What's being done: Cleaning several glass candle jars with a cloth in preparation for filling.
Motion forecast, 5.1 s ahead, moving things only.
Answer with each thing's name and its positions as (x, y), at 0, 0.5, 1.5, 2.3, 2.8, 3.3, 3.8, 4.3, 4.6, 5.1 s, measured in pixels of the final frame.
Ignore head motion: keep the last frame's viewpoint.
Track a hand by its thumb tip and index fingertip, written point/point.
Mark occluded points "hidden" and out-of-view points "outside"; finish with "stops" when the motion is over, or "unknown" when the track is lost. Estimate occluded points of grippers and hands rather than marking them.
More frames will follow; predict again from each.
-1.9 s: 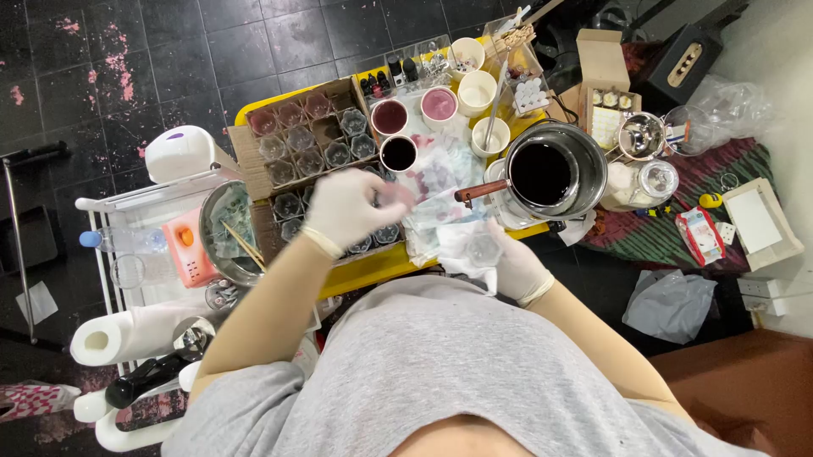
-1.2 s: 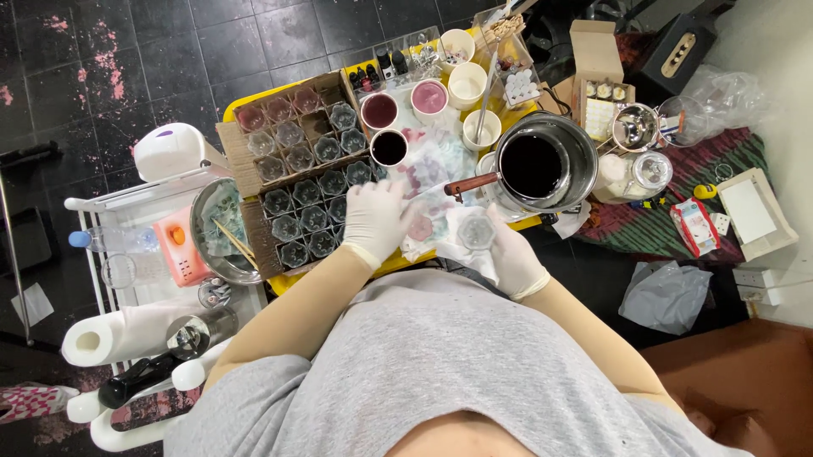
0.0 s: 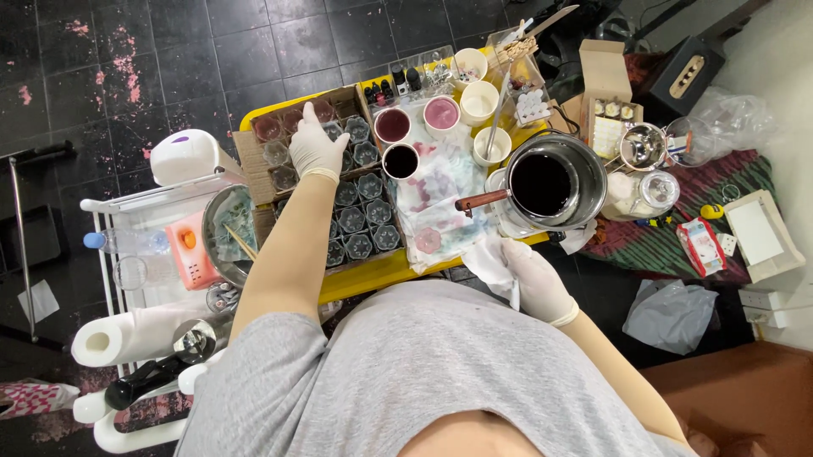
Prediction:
white wiping cloth: (489, 261) (486, 263) (475, 275) (416, 213) (449, 231) (435, 224) (445, 254) (448, 235) (449, 235) (452, 248)
pink glass candle jar: (428, 240) (428, 240) (413, 228) (400, 222) (410, 228) (426, 251) (411, 247) (412, 246) stops
left hand: (347, 138)/(305, 103) (346, 132)/(312, 106) (419, 248)/(409, 200) (415, 244)/(377, 187) (412, 252)/(389, 192) (416, 267)/(428, 233) (427, 266)/(396, 227) (422, 269)/(395, 226) (422, 272)/(404, 231) (427, 270)/(405, 230)
right hand: (508, 241)/(482, 246) (502, 240)/(472, 242) (474, 260)/(458, 253) (417, 248)/(405, 193) (443, 258)/(434, 248) (462, 204)/(394, 222) (446, 205)/(404, 219) (442, 253)/(428, 226) (441, 255)/(430, 230) (450, 244)/(431, 229)

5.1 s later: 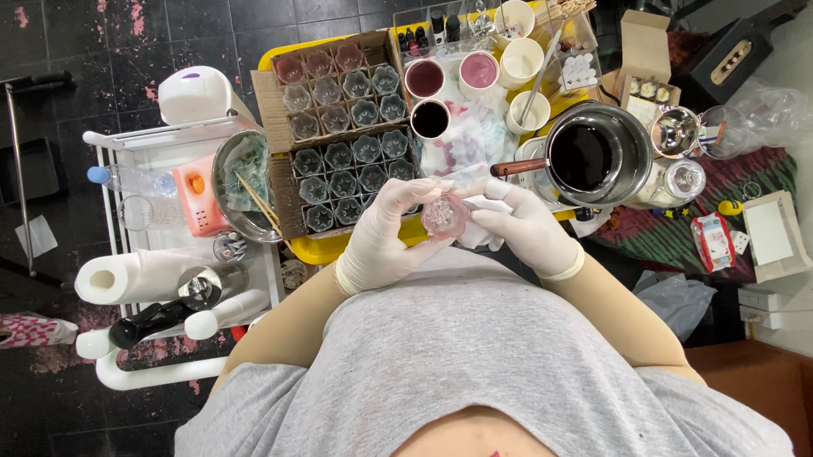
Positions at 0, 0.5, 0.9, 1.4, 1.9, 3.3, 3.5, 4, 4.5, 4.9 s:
white wiping cloth: (478, 218) (480, 214) (487, 193) (441, 185) (442, 220) (470, 174) (466, 179) (458, 224) (461, 191) (471, 188)
pink glass candle jar: (443, 216) (439, 208) (425, 197) (408, 187) (407, 186) (430, 185) (435, 184) (427, 181) (429, 188) (391, 114)
left hand: (451, 239)/(436, 192) (443, 245)/(426, 175) (437, 237)/(403, 139) (440, 218)/(389, 140) (431, 214)/(395, 141) (448, 221)/(404, 129) (452, 218)/(411, 131) (436, 213)/(401, 134) (435, 205)/(418, 141) (397, 155)/(390, 88)
right hand: (477, 214)/(456, 197) (496, 214)/(461, 195) (497, 171)/(486, 145) (449, 231)/(448, 163) (441, 229)/(429, 207) (478, 197)/(466, 159) (465, 218)/(467, 163) (465, 204)/(442, 206) (467, 202)/(439, 161) (478, 209)/(458, 158)

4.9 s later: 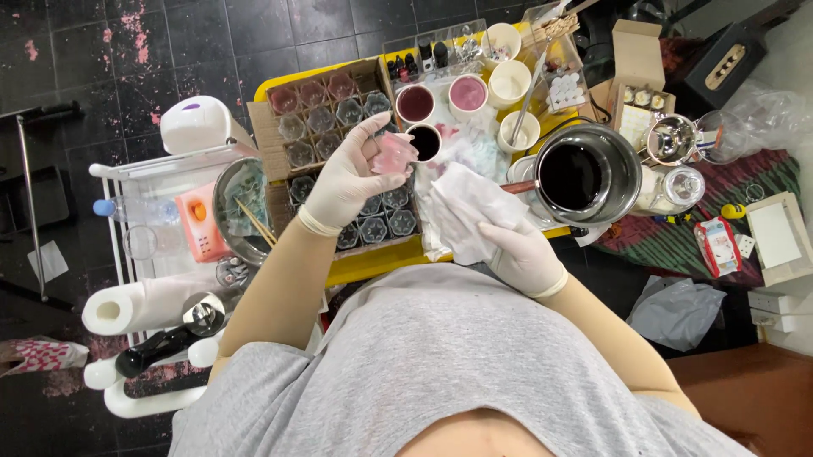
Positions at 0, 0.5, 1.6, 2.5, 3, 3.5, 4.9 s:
white wiping cloth: (473, 209) (469, 219) (461, 221) (449, 223) (443, 209) (475, 202) (492, 197)
pink glass candle jar: (393, 154) (355, 75) (380, 68) stops
clear glass candle jar: (377, 104) (377, 104) (377, 104) (389, 127) (397, 200) (446, 197) (469, 219)
left hand: (399, 179)/(391, 114) (378, 100)/(350, 69) (383, 109)/(356, 92) (382, 145)/(367, 126) (420, 226)/(405, 183) (455, 224)/(444, 167) (472, 251)/(470, 199)
right hand: (480, 230)/(458, 180) (477, 244)/(454, 201) (478, 243)/(455, 208) (463, 230)/(434, 207) (488, 197)/(420, 172) (501, 205)/(445, 168) (504, 217)/(471, 200)

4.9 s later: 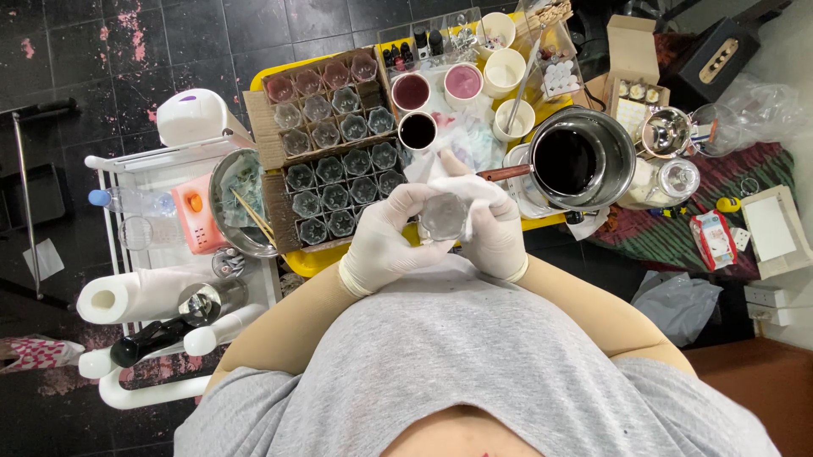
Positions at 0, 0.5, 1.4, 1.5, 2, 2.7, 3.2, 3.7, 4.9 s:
white wiping cloth: (467, 193) (466, 193) (452, 195) (451, 194) (452, 190) (432, 190) (417, 205) (425, 218) (435, 224)
clear glass candle jar: (442, 216) (448, 221) (431, 209) (430, 210) (421, 210) (400, 207) (371, 183) (358, 83) hidden
left hand: (448, 247)/(445, 195) (439, 242)/(458, 195) (444, 240)/(433, 190) (445, 239)/(434, 191) (436, 241)/(431, 185) (410, 232)/(381, 172) (390, 200)/(355, 142) (372, 98)/(346, 58) (379, 123)/(361, 110)
right hand: (479, 213)/(448, 196) (487, 202)/(452, 174) (450, 219)/(434, 177) (447, 215)/(431, 176) (457, 192)/(428, 178) (434, 179)/(410, 184) (424, 204)/(404, 203) (437, 217)/(412, 209) (443, 222)/(418, 219)

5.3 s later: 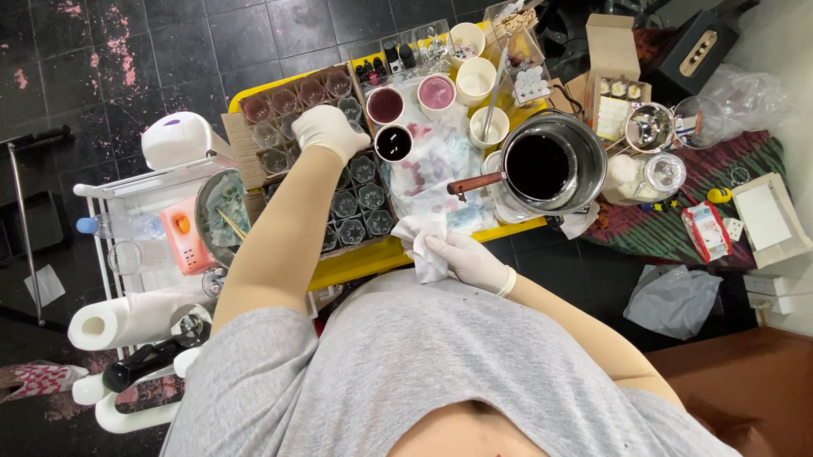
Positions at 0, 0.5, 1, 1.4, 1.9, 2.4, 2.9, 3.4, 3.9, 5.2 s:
white wiping cloth: (423, 244) (400, 213) (425, 193) (420, 208) (429, 209) (443, 198) (443, 207) (446, 198) (429, 219) (424, 241)
clear glass candle jar: hidden (354, 199) (411, 231) (421, 243) (411, 233) (418, 230) (415, 234) (418, 229) (390, 202) (350, 139)
left hand: (366, 142)/(337, 138) (367, 213)/(342, 188) (414, 253)/(400, 210) (401, 259)/(411, 221) (420, 256)/(405, 202) (418, 254)/(403, 203) (422, 258)/(404, 208) (421, 249)/(405, 211) (398, 215)/(367, 176) (307, 133)/(277, 121)
right hand: (430, 240)/(410, 237) (418, 211)/(384, 189) (432, 198)/(401, 199) (423, 205)/(397, 212) (430, 221)/(406, 204) (437, 199)/(423, 197) (428, 224)/(412, 206) (439, 197)/(419, 184) (417, 221)/(404, 196) (425, 245)/(414, 242)

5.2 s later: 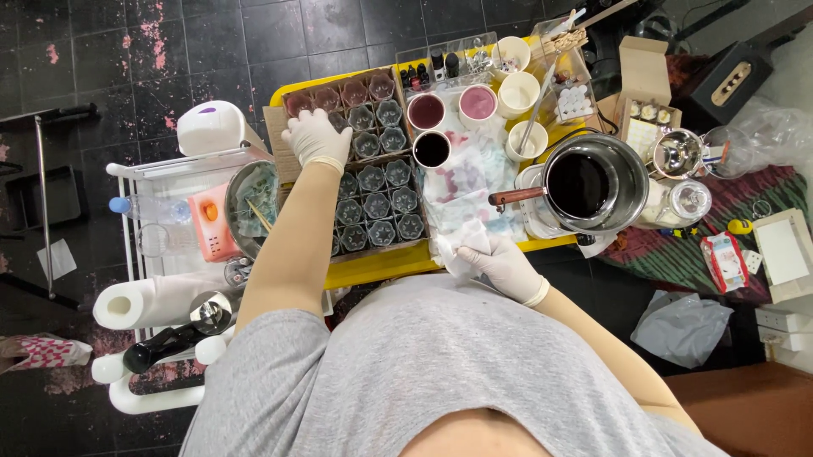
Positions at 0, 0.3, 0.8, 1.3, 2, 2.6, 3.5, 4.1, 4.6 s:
white wiping cloth: (462, 248) (463, 245) (462, 252) (459, 247) (463, 204) (468, 241) (457, 229) (459, 227) (473, 202)
pale lavender glass candle jar: (335, 122) (335, 122) (348, 132) (361, 142) (452, 239) (441, 228) (436, 228) (433, 234) (440, 246)
left hand: (350, 131)/(321, 118) (344, 128)/(310, 112) (349, 126)/(327, 116) (361, 152)/(339, 145) (468, 261)/(451, 201) (417, 228)/(450, 206) (441, 237)/(421, 176) (447, 256)/(412, 176) (449, 256)/(406, 174)
right hand: (463, 251)/(451, 247) (465, 251)/(452, 249) (463, 258)/(453, 258) (461, 250)/(451, 251) (480, 202)/(437, 183) (461, 252)/(454, 249) (447, 239)/(445, 190) (453, 240)/(451, 221) (480, 216)/(462, 208)

